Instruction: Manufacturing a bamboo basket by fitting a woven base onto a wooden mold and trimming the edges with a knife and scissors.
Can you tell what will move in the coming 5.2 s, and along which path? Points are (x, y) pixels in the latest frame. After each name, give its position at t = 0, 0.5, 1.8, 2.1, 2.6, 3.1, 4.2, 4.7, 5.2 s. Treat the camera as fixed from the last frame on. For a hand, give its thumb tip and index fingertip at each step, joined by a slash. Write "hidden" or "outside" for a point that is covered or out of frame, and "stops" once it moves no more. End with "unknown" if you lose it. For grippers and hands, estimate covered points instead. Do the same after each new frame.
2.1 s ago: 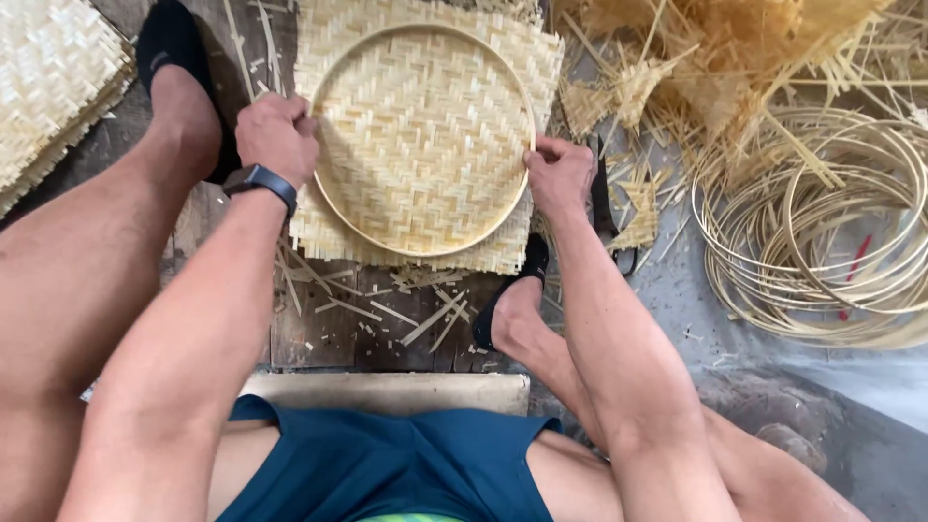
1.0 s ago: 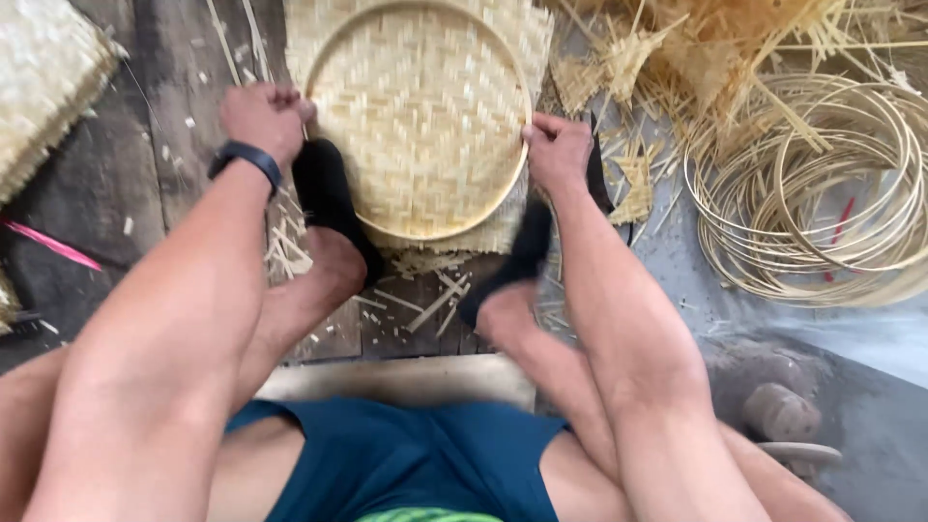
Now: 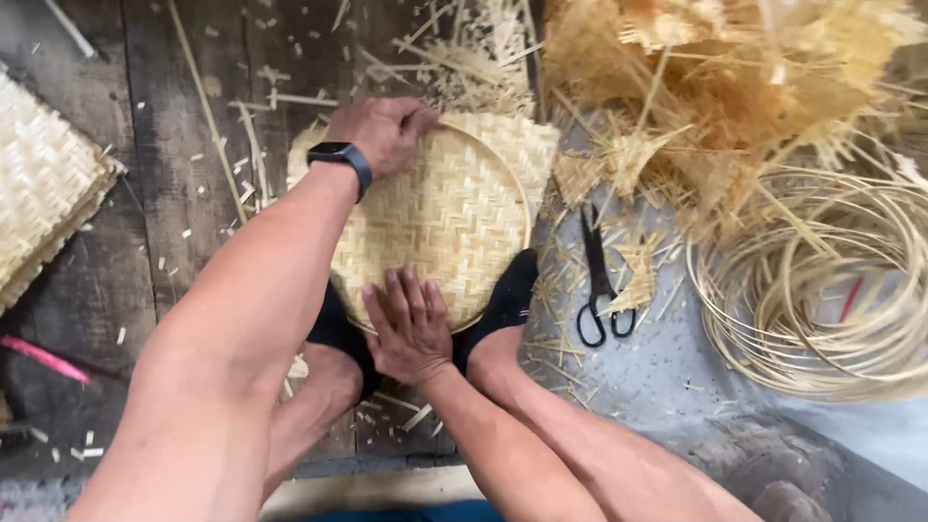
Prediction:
bamboo hoop: (423, 228) (418, 225) (421, 235) (413, 247) (414, 222) (401, 229) (396, 237) (436, 244) (403, 256)
woven bamboo mat: (423, 228) (417, 222) (414, 236) (405, 248) (412, 216) (400, 228) (393, 232) (431, 239) (402, 254)
round wooden mold: hidden hidden hidden hidden hidden hidden hidden (435, 245) (403, 256)
black scissors: (599, 278) (599, 278) (599, 278) (599, 278) (599, 278) (599, 278) (599, 278) (599, 278) (564, 289)
left hand: (426, 114)/(430, 119) (430, 116)/(438, 110) (390, 67)/(397, 54) (303, 165)/(302, 184) (303, 143)/(309, 160) (297, 144)/(292, 169) (239, 193)/(270, 191) (280, 169)/(337, 186) (451, 197)/(347, 198)
right hand: (369, 330)/(370, 288) (373, 291)/(381, 258) (393, 61)/(386, 53) (315, 139)/(385, 163) (352, 285)/(357, 226) (331, 325)/(322, 286) (533, 221)/(515, 221) (572, 261)/(539, 238) (556, 337)/(584, 321)

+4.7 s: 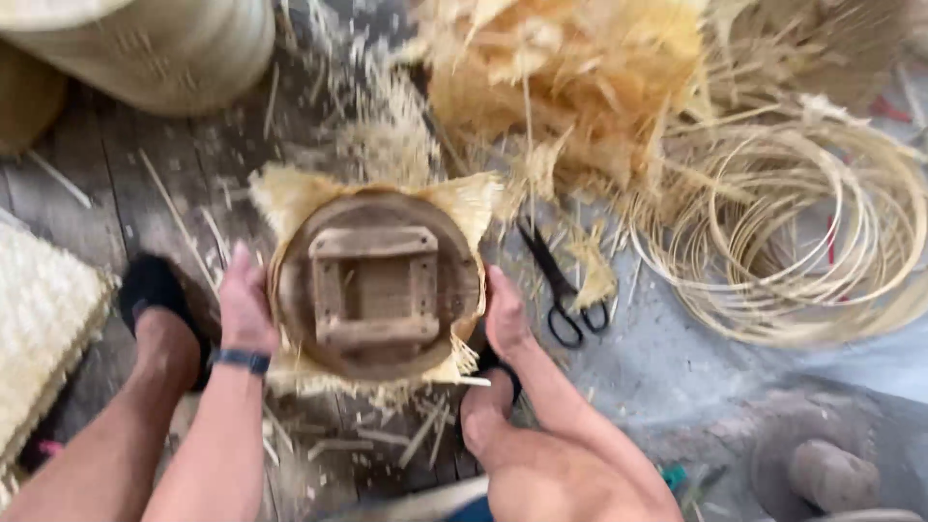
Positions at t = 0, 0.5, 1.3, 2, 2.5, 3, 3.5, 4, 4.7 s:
bamboo hoop: (377, 283) (367, 306) (363, 291) (366, 298) (370, 289) (369, 296) stops
woven bamboo mat: (377, 283) (367, 306) (365, 291) (369, 298) (370, 292) (369, 299) stops
round wooden mold: (377, 284) (367, 306) (363, 291) (365, 298) (368, 291) (369, 296) stops
black scissors: (560, 287) (543, 310) (518, 316) (462, 265) (464, 256) (458, 254) (453, 252) (451, 246) (478, 254)
left hand: (238, 253)/(294, 260) (394, 248)/(311, 271) (433, 290)/(376, 244) (428, 299)/(373, 250) (425, 318)/(394, 254) (407, 339)/(410, 270) (433, 289)/(373, 269) (429, 326)/(385, 278) (386, 372)/(396, 301)
right hand: (495, 267)/(466, 257) (546, 356)/(569, 334) (511, 337)/(527, 327) (480, 292)/(500, 276) (480, 268)/(498, 261) (479, 267)/(501, 259) (472, 269)/(495, 271) (471, 267)/(493, 239) (504, 262)/(519, 254)

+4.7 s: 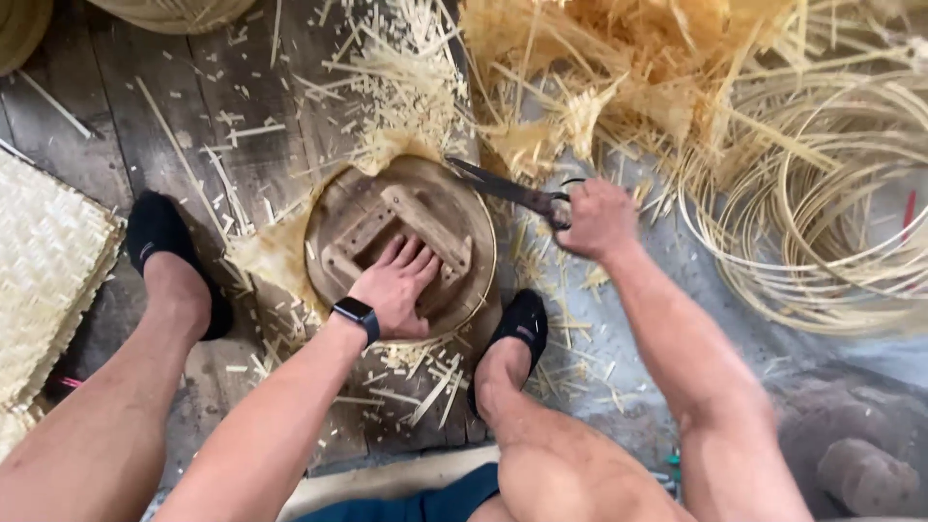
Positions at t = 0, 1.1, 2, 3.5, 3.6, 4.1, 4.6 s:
bamboo hoop: (400, 248) (399, 251) (395, 254) (393, 261) stops
round wooden mold: (400, 248) (399, 251) (395, 254) (393, 261) stops
black scissors: (529, 199) (521, 203) (514, 200) (510, 200) (505, 199) (501, 201) (552, 117)
triangular woven offcut: hidden hidden hidden (561, 186) (547, 202) (425, 193) (446, 150)
left hand: (421, 327)/(435, 250) (457, 290)/(419, 210) (447, 278)/(384, 227) (405, 338)/(425, 260) (404, 340)/(427, 261) (376, 341)/(423, 278) (377, 344)/(424, 280)
right hand: (560, 211)/(578, 202) (548, 212)/(563, 204) (552, 209)/(564, 205) (549, 218)/(547, 187) (540, 206)/(537, 186) (534, 215)/(544, 199) (584, 160)/(583, 157)

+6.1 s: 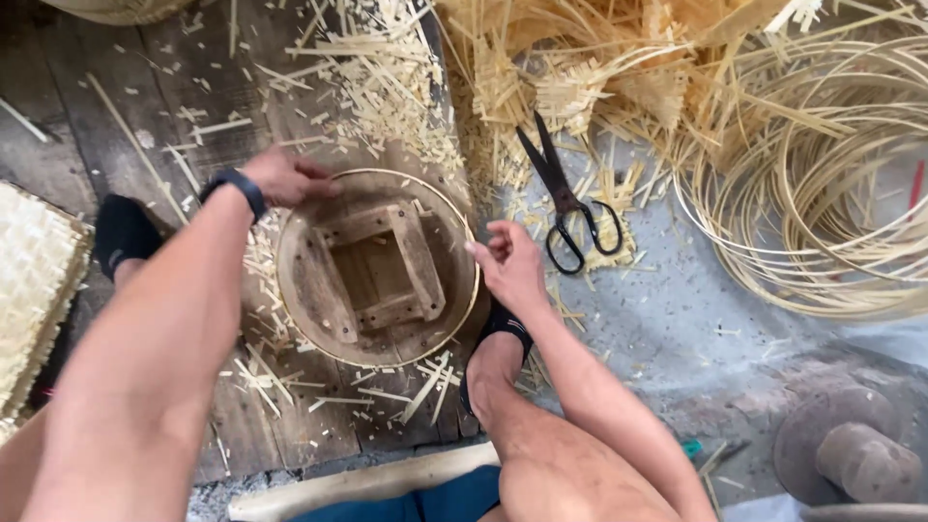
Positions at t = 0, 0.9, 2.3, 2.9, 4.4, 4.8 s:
bamboo hoop: (377, 268) (371, 274) (343, 220) (146, 169) outside outside
woven bamboo mat: (377, 268) (371, 274) (331, 196) (148, 173) outside outside
round wooden mold: (377, 268) (367, 277) (334, 274) (415, 270) (364, 256) (364, 256)
left hand: (342, 194)/(329, 180) (280, 288)/(275, 292) (263, 318)/(264, 264) outside/(6, 251) outside outside
right hand: (473, 246)/(493, 229) (461, 292)/(468, 278) (415, 206)/(374, 200) (501, 240)/(457, 226) (514, 296)/(512, 295) (514, 294)/(512, 294)

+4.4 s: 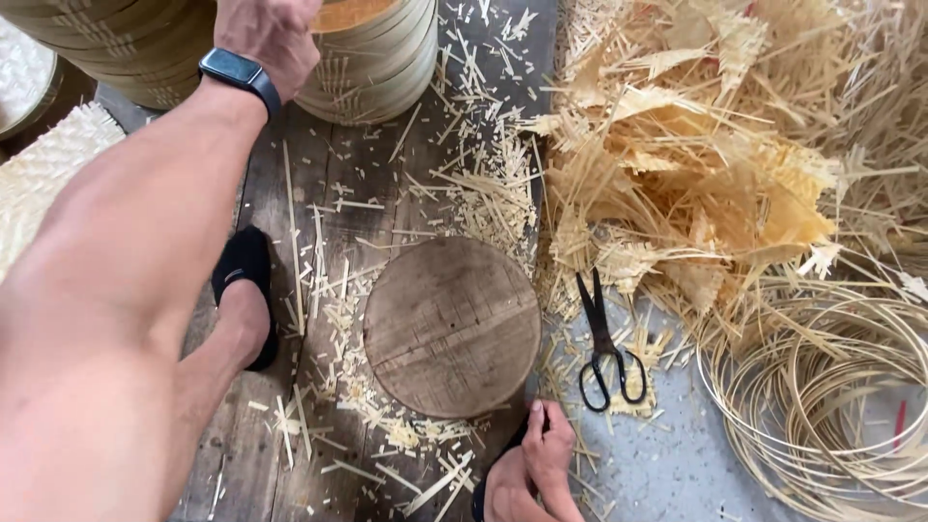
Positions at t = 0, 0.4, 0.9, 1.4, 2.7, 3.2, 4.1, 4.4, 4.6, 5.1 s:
woven bamboo mat: (51, 167) (51, 167) (51, 167) (3, 247) (451, 309) (469, 313) (444, 311) stops
bamboo hoop: hidden hidden hidden hidden hidden hidden hidden hidden (903, 431) outside
left hand: (291, 14)/(314, 14) (294, 26)/(319, 23) (184, 282)/(114, 227) (136, 290)/(130, 286) (369, 308)/(358, 304) (405, 343)/(394, 343) (367, 322)/(354, 309) (365, 321)/(325, 292) (334, 310)/(291, 281) (578, 349)/(586, 298)
right hand: (538, 404)/(534, 404) (538, 402)/(534, 403) (538, 397)/(536, 399) (541, 396)/(543, 397) (524, 348)/(541, 336) (453, 373)/(461, 325) (594, 345)/(609, 330) (778, 450)/(822, 447) (841, 485)/(841, 487) (755, 486)/(738, 470)

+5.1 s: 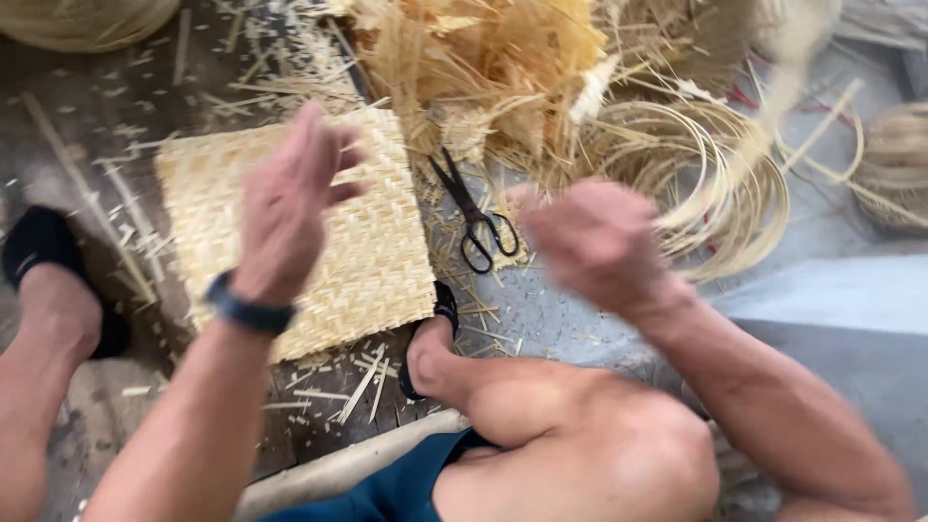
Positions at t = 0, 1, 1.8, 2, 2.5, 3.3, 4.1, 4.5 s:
bamboo hoop: (732, 123) (275, 217) (289, 228) (291, 230) (289, 233) (301, 230) stops
left hand: (314, 132)/(332, 103) (161, 243)/(151, 232) (198, 264)/(181, 256) (199, 266)/(184, 262) (198, 267)/(191, 268) (269, 134)/(274, 136) (278, 137)/(279, 136) (289, 140)/(292, 133)
right hand: (529, 209)/(513, 202) (376, 186)/(378, 172) (383, 203)/(389, 196) (382, 204)/(386, 197) (388, 213)/(395, 207) (293, 295)/(304, 235) (278, 329)/(264, 281) (272, 322)/(262, 277)

